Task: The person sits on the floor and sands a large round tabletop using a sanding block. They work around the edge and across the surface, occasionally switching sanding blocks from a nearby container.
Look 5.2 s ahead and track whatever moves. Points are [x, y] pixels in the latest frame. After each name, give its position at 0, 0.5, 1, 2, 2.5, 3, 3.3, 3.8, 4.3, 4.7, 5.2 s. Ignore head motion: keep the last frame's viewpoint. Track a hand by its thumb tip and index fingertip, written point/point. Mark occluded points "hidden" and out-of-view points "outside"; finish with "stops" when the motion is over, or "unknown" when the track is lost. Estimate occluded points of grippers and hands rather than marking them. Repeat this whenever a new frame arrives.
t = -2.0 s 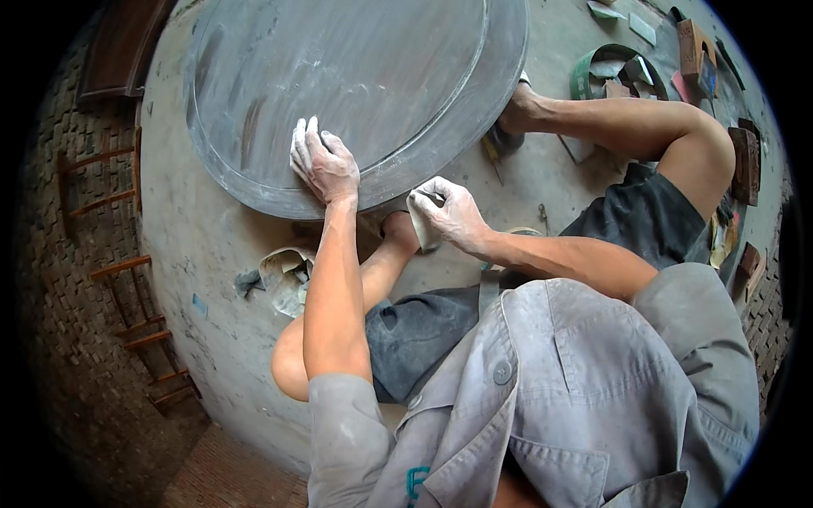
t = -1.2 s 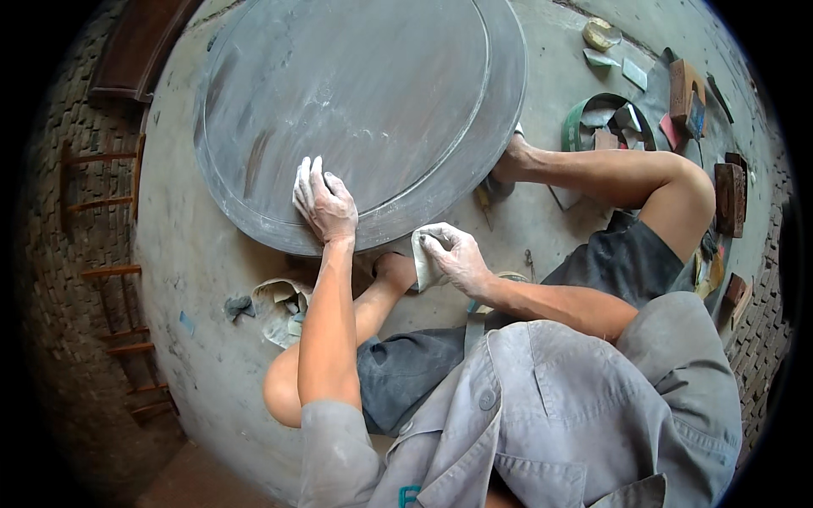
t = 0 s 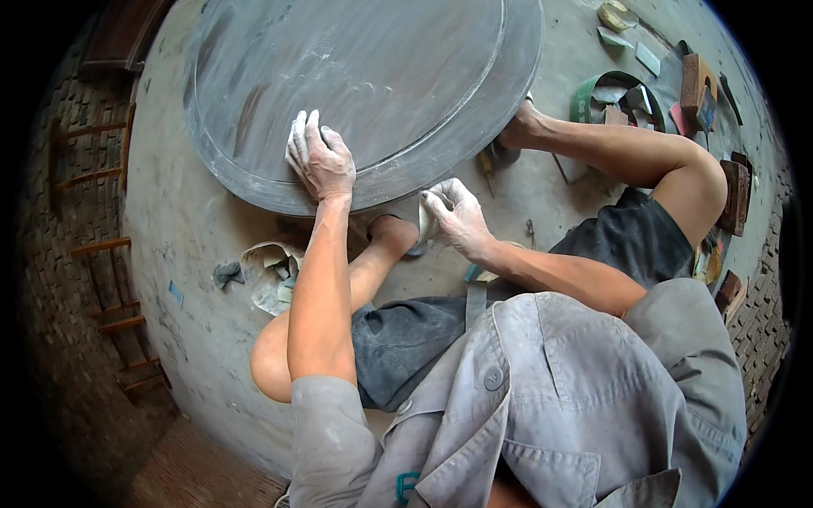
folded pale sandpaper: [428, 217] [414, 217] [455, 191] [478, 148] [527, 90] [559, 78] [575, 48] [545, 107] [550, 79] [545, 91] [534, 44]
right hand: [427, 199]/[428, 199] [417, 198]/[421, 199] [463, 163]/[465, 167] [497, 121]/[500, 122] [528, 63]/[528, 66] [542, 48]/[544, 46] [546, 22]/[547, 20] [527, 69]/[534, 77] [533, 62]/[539, 73] [540, 55]/[536, 62] [533, 17]/[530, 22]

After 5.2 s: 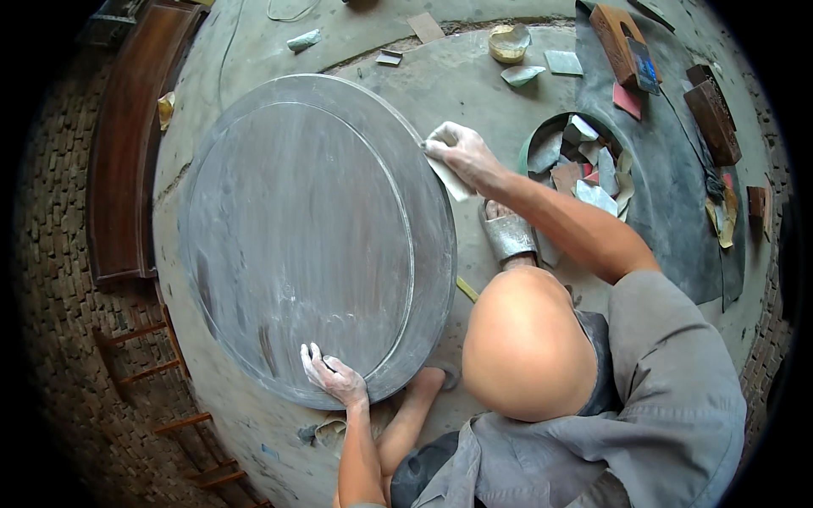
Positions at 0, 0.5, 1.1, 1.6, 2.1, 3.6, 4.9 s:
folded pale sandpaper: [448, 175] [432, 151] [330, 70] [454, 120] [433, 238] [214, 144] [215, 143]
left hand: [329, 357]/[314, 343] [315, 317]/[291, 302] [311, 262]/[284, 244] [305, 256]/[282, 238] [393, 258]/[350, 230] [265, 359]/[250, 367] [267, 366]/[251, 371]
right hand: [431, 149]/[434, 150] [414, 125]/[419, 127] [305, 72]/[311, 68] [415, 109]/[424, 111] [412, 216]/[424, 217] [223, 161]/[210, 155] [222, 172]/[213, 160]

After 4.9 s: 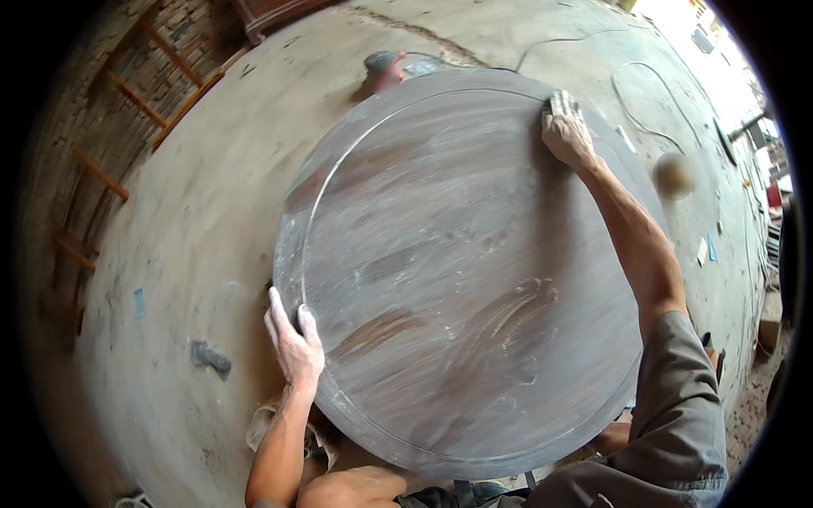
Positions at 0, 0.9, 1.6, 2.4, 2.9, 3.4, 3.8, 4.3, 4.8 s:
folded pale sandpaper: [558, 108] [310, 197] [311, 216] [502, 162] [313, 255] [485, 194] [491, 194] [305, 298] [485, 232]
left hand: [301, 312]/[269, 291] [310, 299]/[283, 278] [303, 302]/[278, 283] [280, 322]/[268, 316] [293, 314]/[288, 307] [288, 357]/[278, 348] [280, 358]/[270, 348] [300, 340]/[293, 328] [289, 354]/[282, 343]
right hand: [520, 123]/[525, 103] [321, 223]/[317, 184] [326, 248]/[316, 212] [500, 202]/[498, 173] [336, 287]/[324, 249] [469, 239]/[471, 200] [483, 238]/[479, 201] [322, 330]/[310, 290] [474, 285]/[470, 243]

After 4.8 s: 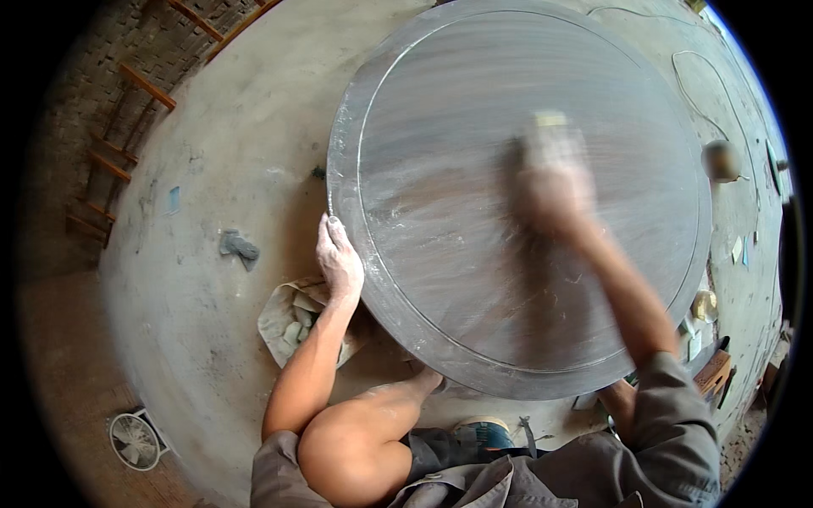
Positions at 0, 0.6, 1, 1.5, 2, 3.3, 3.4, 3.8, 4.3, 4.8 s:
folded pale sandpaper: [549, 130] [693, 165] [425, 180] [445, 175] [633, 161] [379, 230] [375, 226] [540, 176] [386, 220] [564, 173]
left hand: [333, 217]/[326, 212] [339, 207]/[346, 207] [325, 212]/[334, 211] [323, 210]/[320, 207] [317, 213]/[316, 210] [324, 200]/[327, 199] [321, 194]/[323, 192] [323, 228]/[316, 225] [345, 213]/[345, 210] [326, 226]/[321, 223]
right hand: [533, 179]/[533, 138] [671, 170]/[678, 154] [441, 216]/[427, 169] [445, 214]/[448, 164] [629, 200]/[630, 164] [378, 267]/[377, 220] [373, 261]/[372, 216] [542, 221]/[540, 173] [398, 255]/[395, 208] [538, 223]/[550, 185]

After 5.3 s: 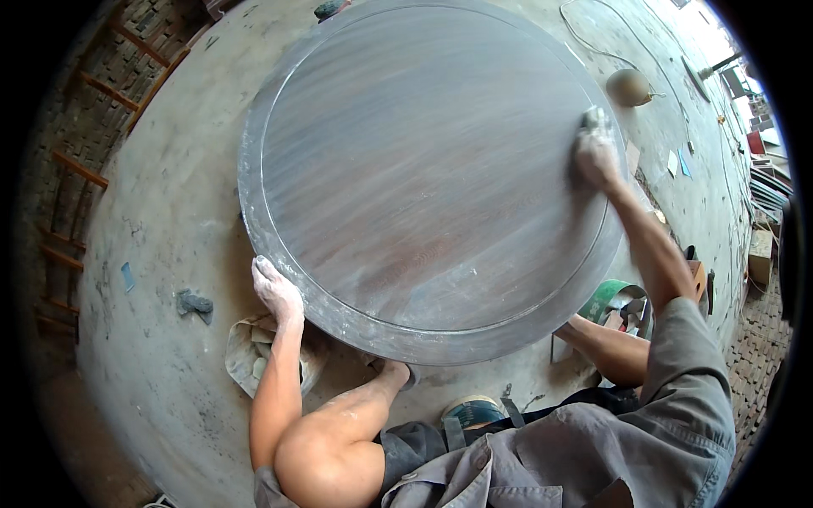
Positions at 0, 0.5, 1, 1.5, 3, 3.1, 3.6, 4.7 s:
folded pale sandpaper: [593, 123] [562, 142] [458, 196] [396, 267] [516, 269] [586, 238] [542, 272] [577, 254]
left hand: [256, 259]/[254, 258] [255, 258]/[252, 256] [251, 257]/[249, 255] [253, 251]/[252, 248] [246, 246]/[248, 243] stops
right hand: [560, 153]/[564, 125] [546, 181]/[542, 151] [463, 242]/[456, 199] [419, 301]/[406, 262] [492, 318]/[486, 281] [528, 301]/[528, 263] [537, 302]/[540, 269] [562, 294]/[567, 252]

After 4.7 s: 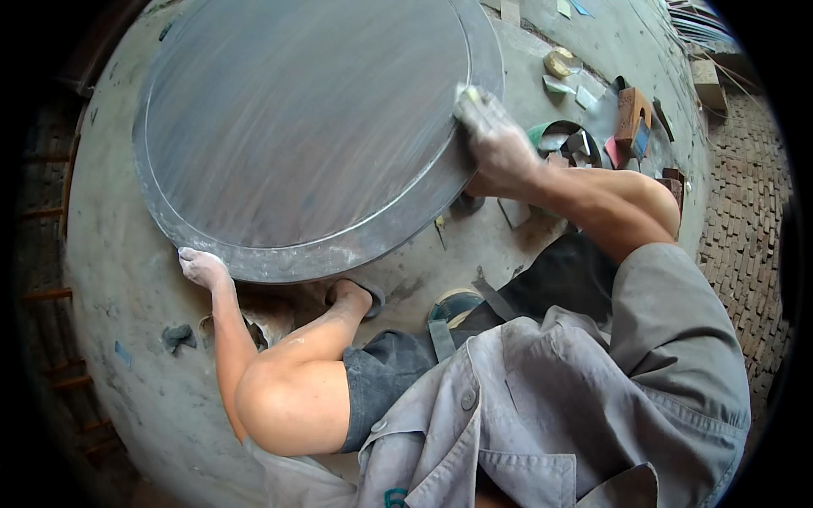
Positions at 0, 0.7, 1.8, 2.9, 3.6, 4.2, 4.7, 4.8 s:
folded pale sandpaper: [467, 103] outside [222, 14] [171, 98] outside [231, 57] [167, 163] [197, 116]
left hand: [179, 250]/[185, 248] [199, 257]/[198, 261] [199, 263]/[197, 268] [199, 258]/[199, 264] [199, 262]/[198, 265] [197, 265]/[196, 270] [196, 247]/[194, 252] [196, 260]/[196, 265]
right hand: [473, 149]/[454, 105] outside [226, 33]/[218, 18] [184, 120]/[170, 109] [284, 22]/[277, 3] [241, 84]/[229, 65] [186, 174]/[170, 157] [211, 144]/[193, 127]

